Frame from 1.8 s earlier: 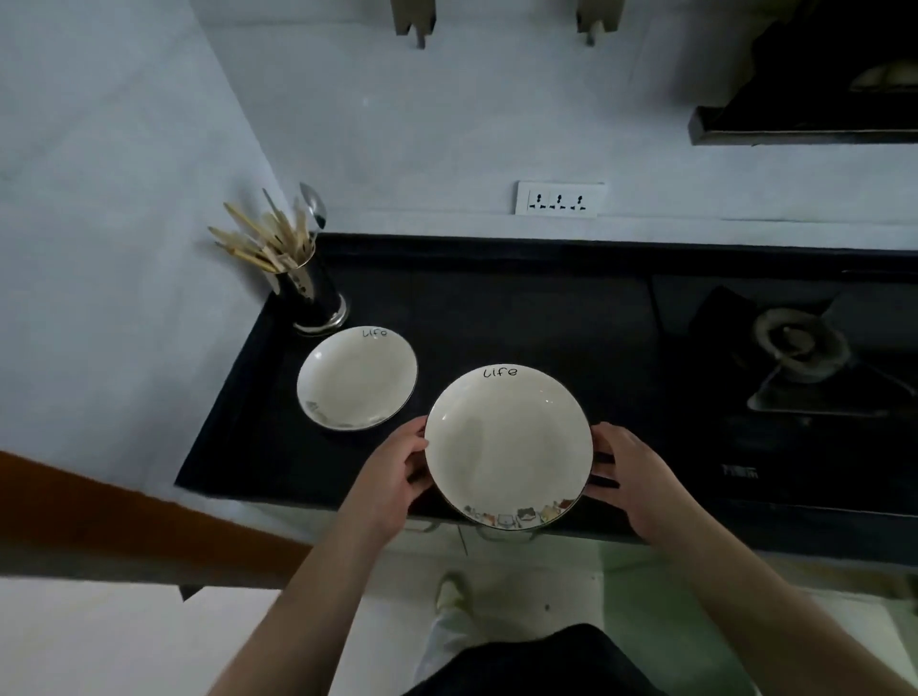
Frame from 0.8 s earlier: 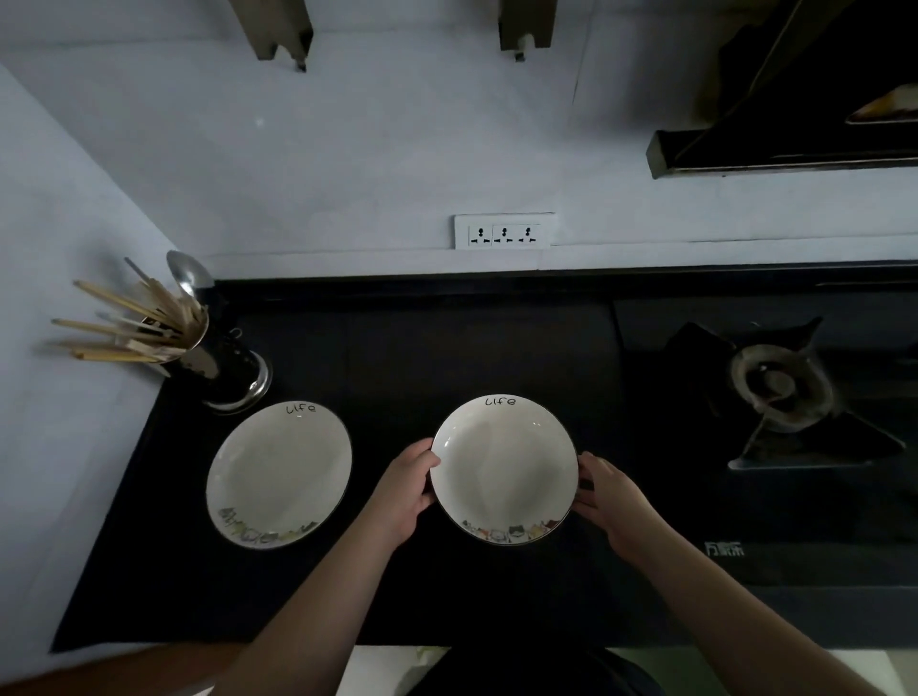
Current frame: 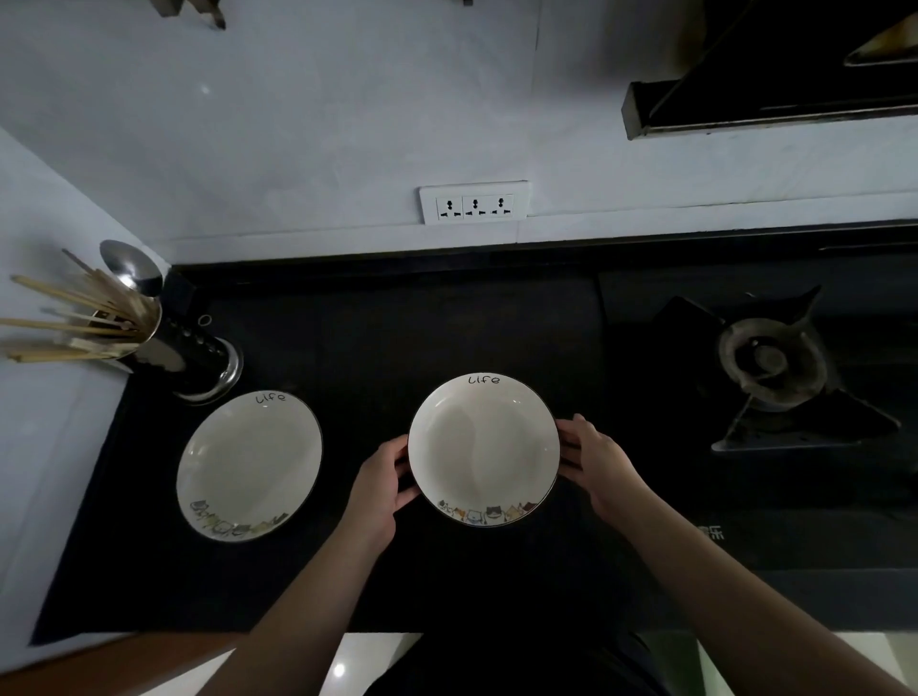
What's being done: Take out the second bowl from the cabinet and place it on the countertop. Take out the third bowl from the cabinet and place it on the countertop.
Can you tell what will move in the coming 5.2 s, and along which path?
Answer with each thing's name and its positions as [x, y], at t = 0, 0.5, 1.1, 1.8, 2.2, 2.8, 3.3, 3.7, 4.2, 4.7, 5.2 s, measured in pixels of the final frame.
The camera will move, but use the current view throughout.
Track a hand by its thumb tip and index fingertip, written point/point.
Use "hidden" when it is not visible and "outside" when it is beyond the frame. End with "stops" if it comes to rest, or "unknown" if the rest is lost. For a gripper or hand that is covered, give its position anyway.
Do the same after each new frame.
left hand: [405, 440]/[416, 433] [411, 442]/[417, 433] [410, 487]/[397, 436] [291, 651]/[315, 545] outside unknown
right hand: [569, 422]/[555, 424] [576, 424]/[557, 428] [514, 449]/[521, 416] [389, 683]/[431, 581] outside unknown

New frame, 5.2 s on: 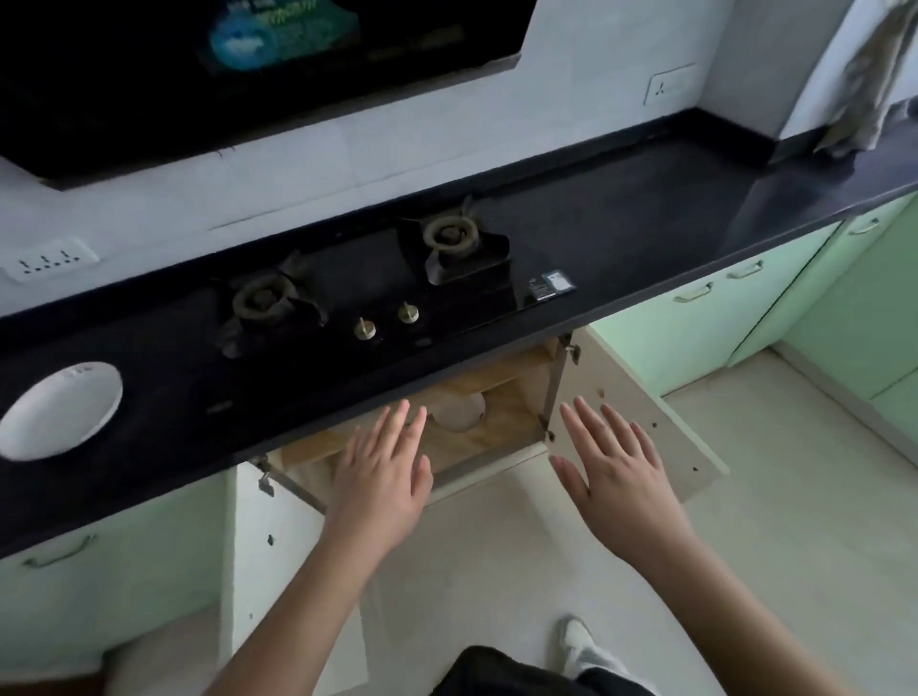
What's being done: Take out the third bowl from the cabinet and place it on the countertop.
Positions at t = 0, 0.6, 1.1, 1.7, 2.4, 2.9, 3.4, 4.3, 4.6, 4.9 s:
left hand: [424, 454]/[420, 409] [395, 498]/[355, 468] [321, 523]/[293, 495] [356, 458]/[335, 444] [368, 454]/[348, 439] [363, 453]/[349, 439] [361, 457]/[350, 440] [388, 487]/[377, 467] [393, 489]/[383, 468] [390, 475]/[381, 462]
right hand: [553, 453]/[564, 398] [478, 442]/[461, 395] [375, 482]/[371, 431] [384, 443]/[380, 418] [386, 445]/[382, 429] [386, 448]/[384, 428] [401, 460]/[388, 447] [406, 468]/[394, 455] [411, 469]/[398, 461] [416, 450]/[409, 447]

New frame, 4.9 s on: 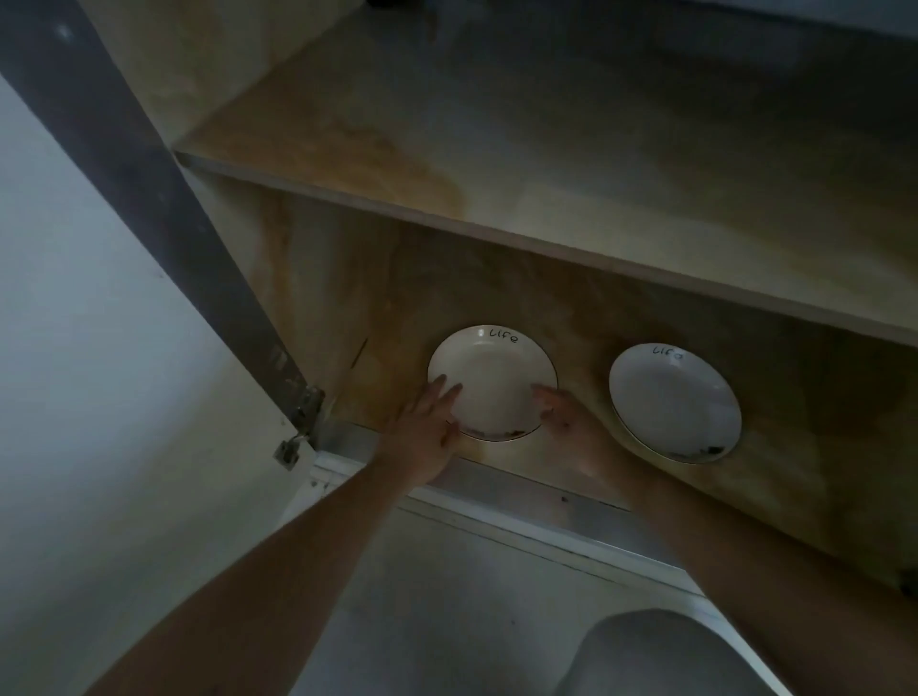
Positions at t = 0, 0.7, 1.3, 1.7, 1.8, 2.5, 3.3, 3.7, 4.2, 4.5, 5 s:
white "Life" bowl with cartoon rim: [492, 382] [483, 410] [398, 459] hidden hidden hidden hidden hidden hidden hidden hidden
left hand: [459, 420]/[459, 382] [396, 364]/[434, 397] [274, 426]/[344, 463] outside unknown
right hand: [541, 412]/[528, 396] [578, 369]/[541, 382] [584, 414]/[525, 446] [698, 543]/[567, 590] outside unknown

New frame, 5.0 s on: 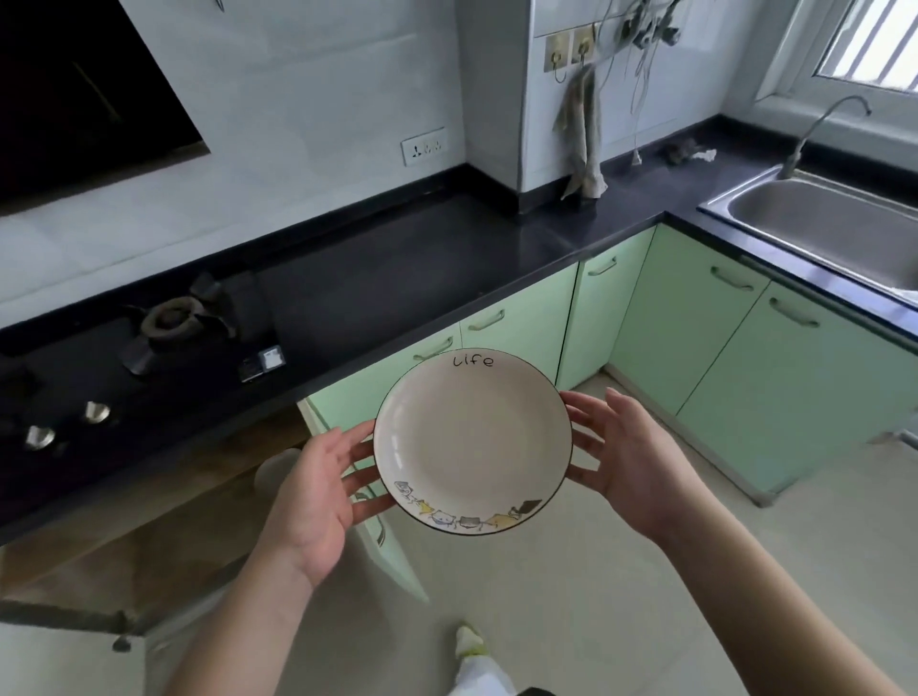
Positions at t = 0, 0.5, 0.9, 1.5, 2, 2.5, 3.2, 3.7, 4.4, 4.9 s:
white "Life" bowl with cartoon rim: [472, 441] [443, 318] [432, 275] [353, 277] [327, 287] stops
left hand: [337, 428]/[379, 421] [343, 304]/[375, 301] [353, 272]/[375, 272] [280, 289]/[299, 290] [269, 290]/[284, 299] [274, 288]/[286, 286] [277, 292]/[276, 295] [332, 290]/[320, 285] [358, 324]/[325, 328] [298, 577]/[212, 624]
right hand: [602, 394]/[554, 396] [538, 284]/[504, 290] [502, 236]/[476, 246] [397, 236]/[382, 249] [364, 254]/[354, 263] [364, 253]/[357, 267] [368, 259]/[368, 268] [386, 262]/[388, 258] [406, 264]/[392, 257] [314, 417]/[278, 415]

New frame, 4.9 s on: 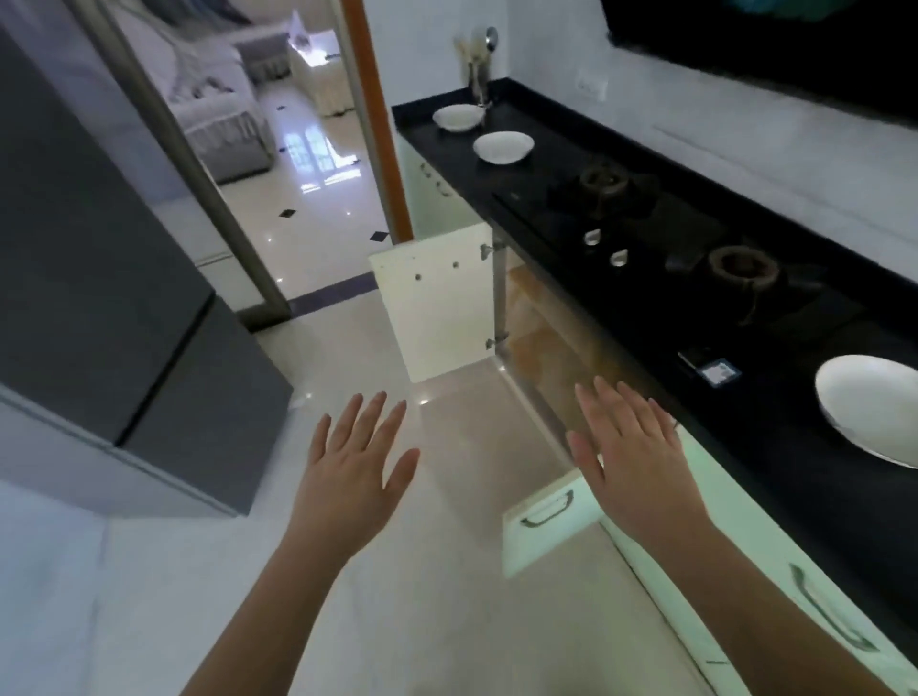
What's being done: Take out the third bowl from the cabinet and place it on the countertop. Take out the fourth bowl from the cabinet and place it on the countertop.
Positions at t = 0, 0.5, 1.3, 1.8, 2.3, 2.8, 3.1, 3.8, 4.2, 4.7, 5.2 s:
left hand: [413, 450]/[400, 396] [107, 543]/[111, 488] [145, 325]/[142, 292] [199, 243]/[223, 220] [380, 234]/[410, 217] [448, 242]/[477, 230] [465, 250]/[487, 247] [526, 322]/[544, 315] [555, 350]/[571, 336] [565, 356]/[576, 347] [565, 357]/[577, 347]
right hand: [577, 434]/[585, 398] [235, 479]/[270, 433] [227, 313]/[253, 294] [264, 249]/[299, 234] [413, 271]/[448, 259] [481, 275]/[514, 270] [480, 271]/[513, 271] [537, 330]/[559, 331] [571, 363]/[590, 362] [577, 374]/[595, 372] [579, 378]/[595, 370]

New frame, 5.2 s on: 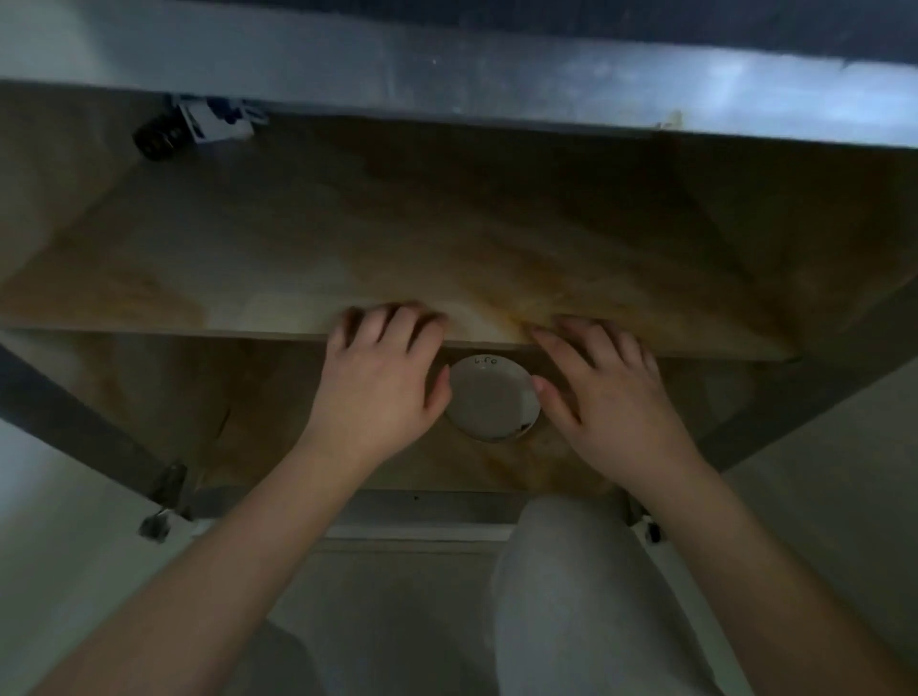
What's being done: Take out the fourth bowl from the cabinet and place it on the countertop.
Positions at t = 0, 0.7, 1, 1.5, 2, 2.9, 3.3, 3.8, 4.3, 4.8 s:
white "Life" bowl with cartoon rim: [492, 396] [492, 396] [492, 396] [492, 396] [489, 428] [451, 452] [359, 488] outside hidden hidden
left hand: [440, 368]/[434, 324] [459, 468]/[467, 423] [467, 469]/[471, 422] [458, 468]/[467, 429] [446, 432]/[439, 416] [377, 424]/[410, 447] [260, 478]/[319, 498] outside unknown
right hand: [539, 380]/[539, 330] [528, 455]/[513, 424] [522, 464]/[510, 428] [514, 466]/[499, 436] [538, 417]/[536, 403] [527, 407]/[497, 432] [481, 419]/[454, 460] [358, 501]/[312, 577] unknown

